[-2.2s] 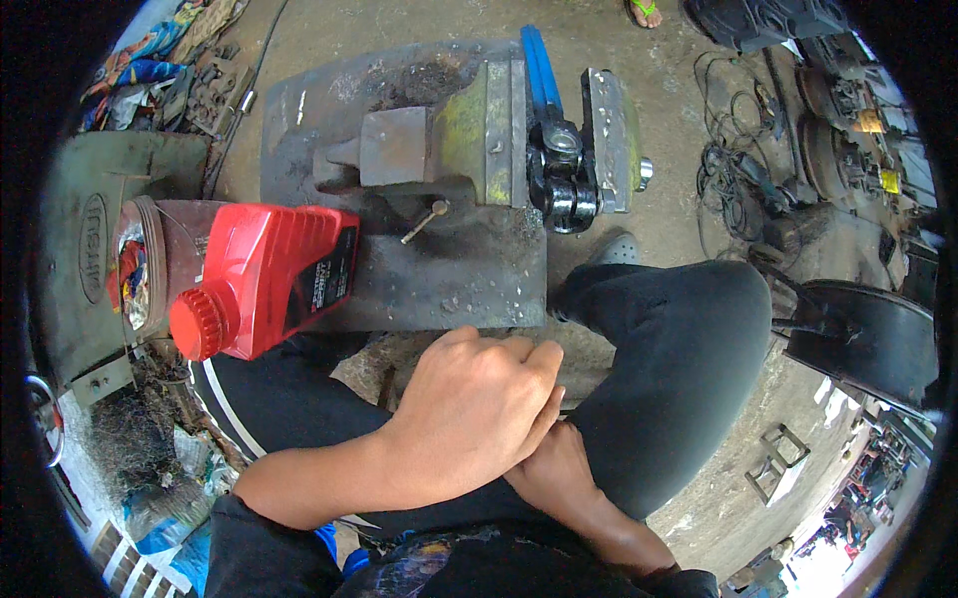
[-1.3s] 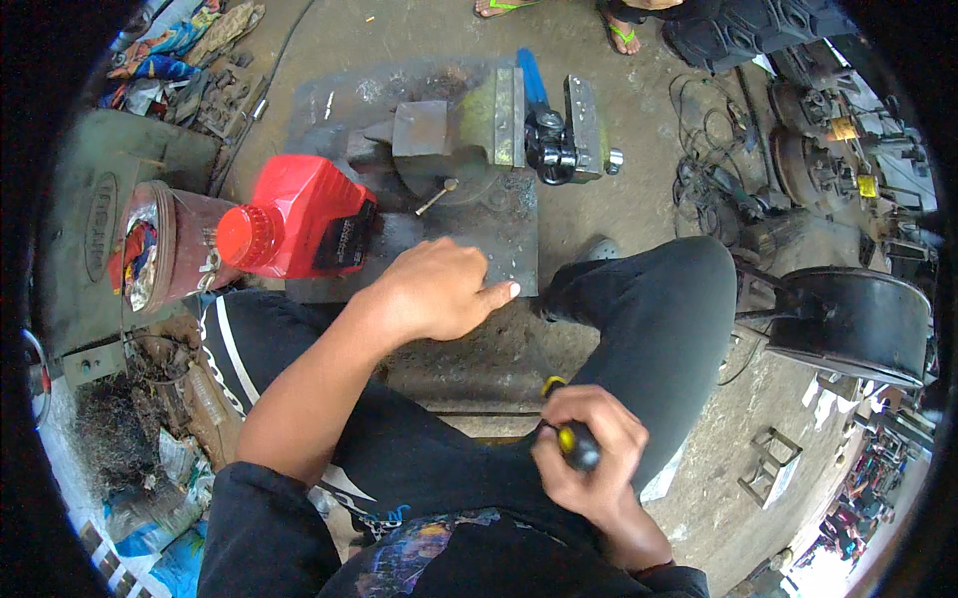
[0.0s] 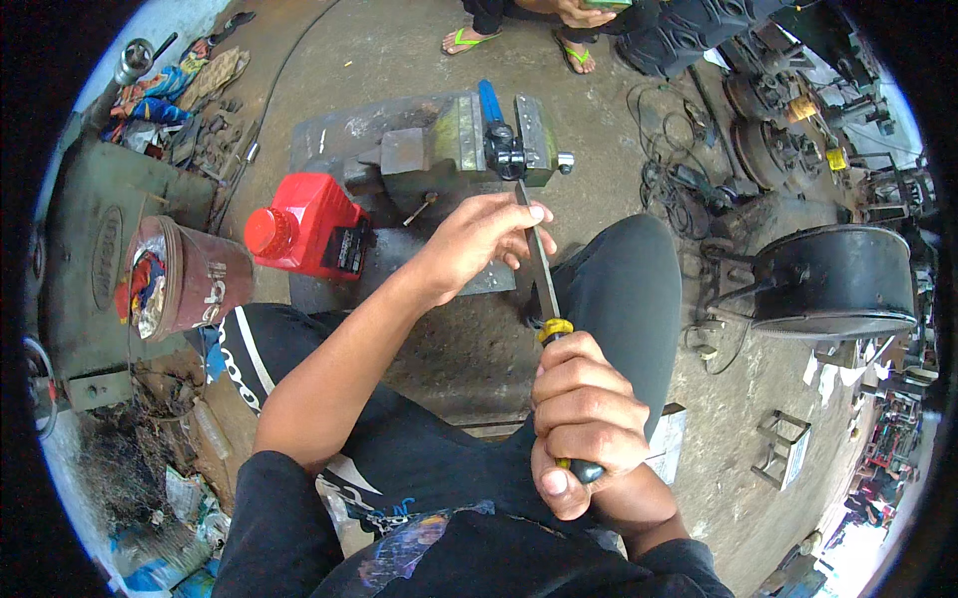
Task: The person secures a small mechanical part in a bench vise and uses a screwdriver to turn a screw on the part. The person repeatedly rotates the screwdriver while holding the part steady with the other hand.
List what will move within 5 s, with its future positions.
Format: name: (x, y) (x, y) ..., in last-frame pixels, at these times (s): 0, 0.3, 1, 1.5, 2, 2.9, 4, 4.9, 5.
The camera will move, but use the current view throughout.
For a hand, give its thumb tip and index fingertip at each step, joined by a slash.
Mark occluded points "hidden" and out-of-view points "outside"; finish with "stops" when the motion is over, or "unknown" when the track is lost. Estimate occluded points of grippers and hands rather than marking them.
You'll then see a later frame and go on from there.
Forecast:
flat metal file with black and yellow handle: (554, 327) (549, 312) (534, 293) (537, 287) (534, 277) (525, 282) (528, 281) (526, 285) (525, 297)
left hand: (532, 211)/(548, 221) (523, 195)/(541, 208) (563, 312)/(527, 314) (561, 300)/(527, 302) (555, 272)/(520, 289) (545, 300)/(519, 304) (554, 279)/(524, 292) (549, 289)/(517, 295) (546, 304)/(520, 305)
right hand: (532, 469)/(547, 442) (535, 451)/(547, 425) (509, 427)/(523, 414) (517, 417)/(532, 409) (513, 404)/(536, 394) (498, 415)/(520, 409) (498, 404)/(518, 395) (497, 434)/(526, 403) (528, 419)/(524, 420)

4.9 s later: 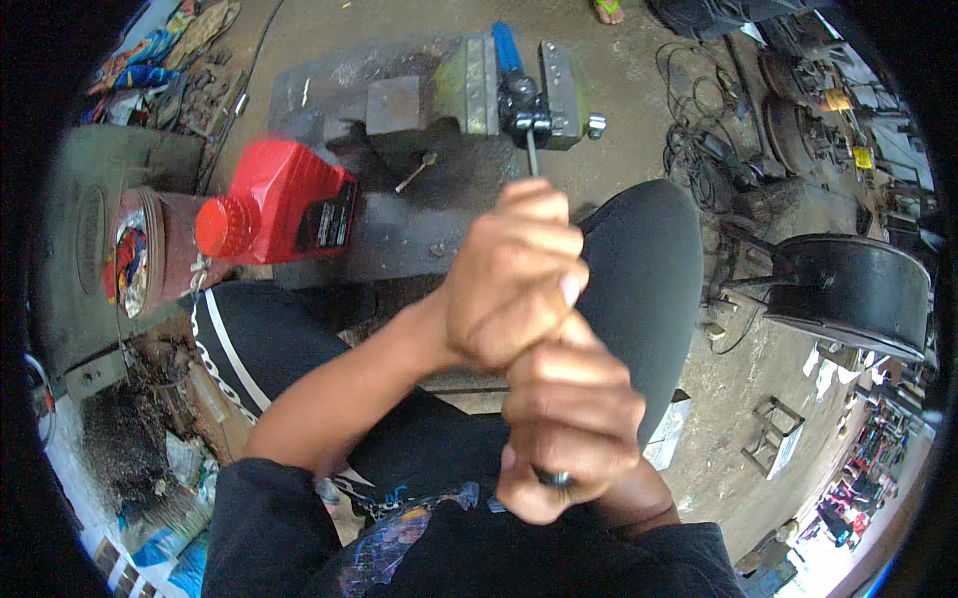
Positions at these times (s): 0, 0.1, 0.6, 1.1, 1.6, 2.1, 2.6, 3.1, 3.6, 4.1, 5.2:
flat metal file with black and yellow handle: (543, 295) (542, 312) (548, 303) (558, 292) (552, 295) (559, 297) (561, 289) (547, 299) (548, 298) (557, 312) (551, 296)
left hand: (572, 303)/(530, 298) (567, 326)/(533, 311) (582, 317)/(538, 308) (589, 286)/(548, 295) (578, 299)/(539, 302) (588, 324)/(547, 323) (588, 298)/(547, 301) (573, 316)/(531, 306) (582, 308)/(543, 308) (594, 338)/(554, 325) (575, 299)/(530, 298)
right hand: (497, 477)/(532, 442) (535, 470)/(528, 459) (511, 490)/(536, 459) (527, 463)/(558, 449) (519, 457)/(547, 448) (523, 477)/(555, 472) (528, 456)/(555, 451) (498, 464)/(529, 457) (502, 473)/(535, 462) (532, 487)/(569, 472) (518, 467)/(546, 447)

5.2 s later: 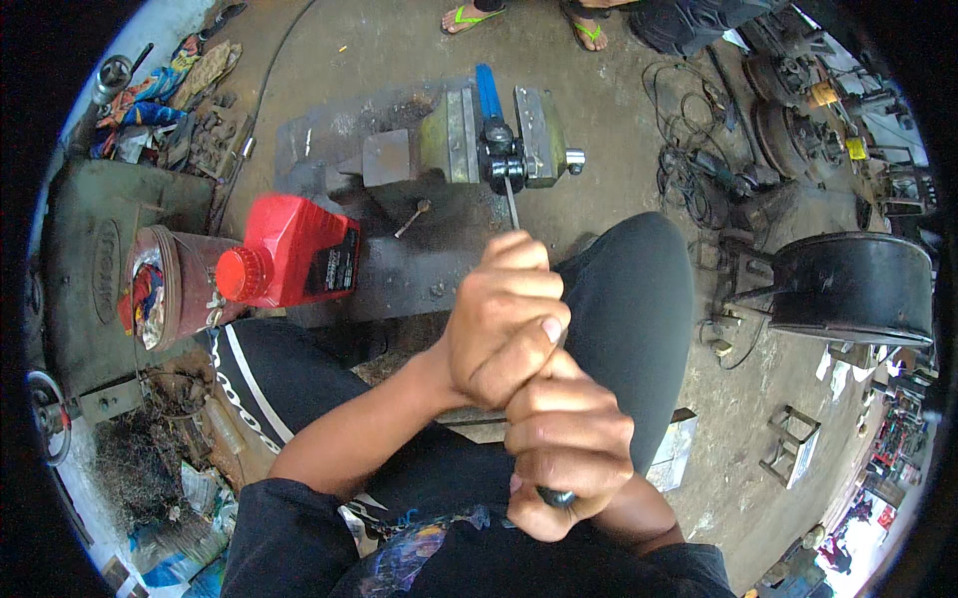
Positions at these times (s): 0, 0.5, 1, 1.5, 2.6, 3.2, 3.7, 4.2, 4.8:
flat metal file with black and yellow handle: (531, 329) (541, 325) (539, 343) (547, 340) (533, 345) (519, 329) (533, 346) (560, 369) (546, 384)
left hand: (553, 331)/(515, 332) (566, 342)/(529, 341) (574, 361)/(537, 349) (579, 369)/(548, 357) (566, 373)/(528, 354) (547, 338)/(517, 336) (565, 357)/(524, 351) (539, 297)/(531, 257) (539, 340)/(509, 313)
right hand: (507, 485)/(532, 465) (517, 487)/(538, 478) (513, 497)/(531, 485) (524, 502)/(555, 493) (503, 500)/(535, 489) (493, 494)/(520, 469) (504, 508)/(542, 488) (555, 490)/(576, 477) (541, 478)/(555, 468)

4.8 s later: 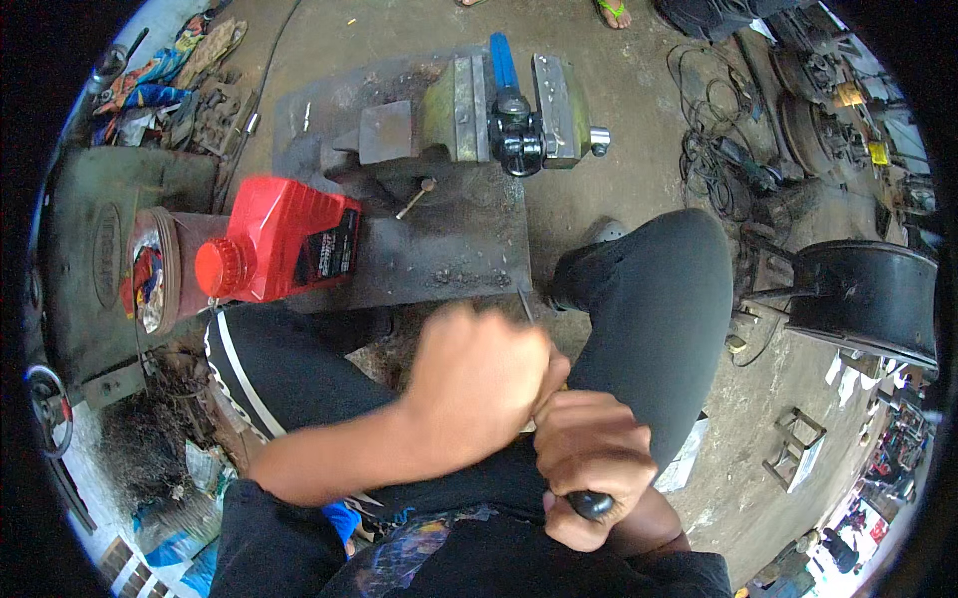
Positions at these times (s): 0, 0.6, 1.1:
flat metal file with black and yellow handle: (555, 392) (592, 424) (558, 395)
left hand: (551, 339)/(519, 309) (531, 303)/(519, 315) (543, 221)/(563, 239)
right hand: (544, 495)/(559, 486) (575, 572)/(596, 540) (538, 536)/(566, 440)

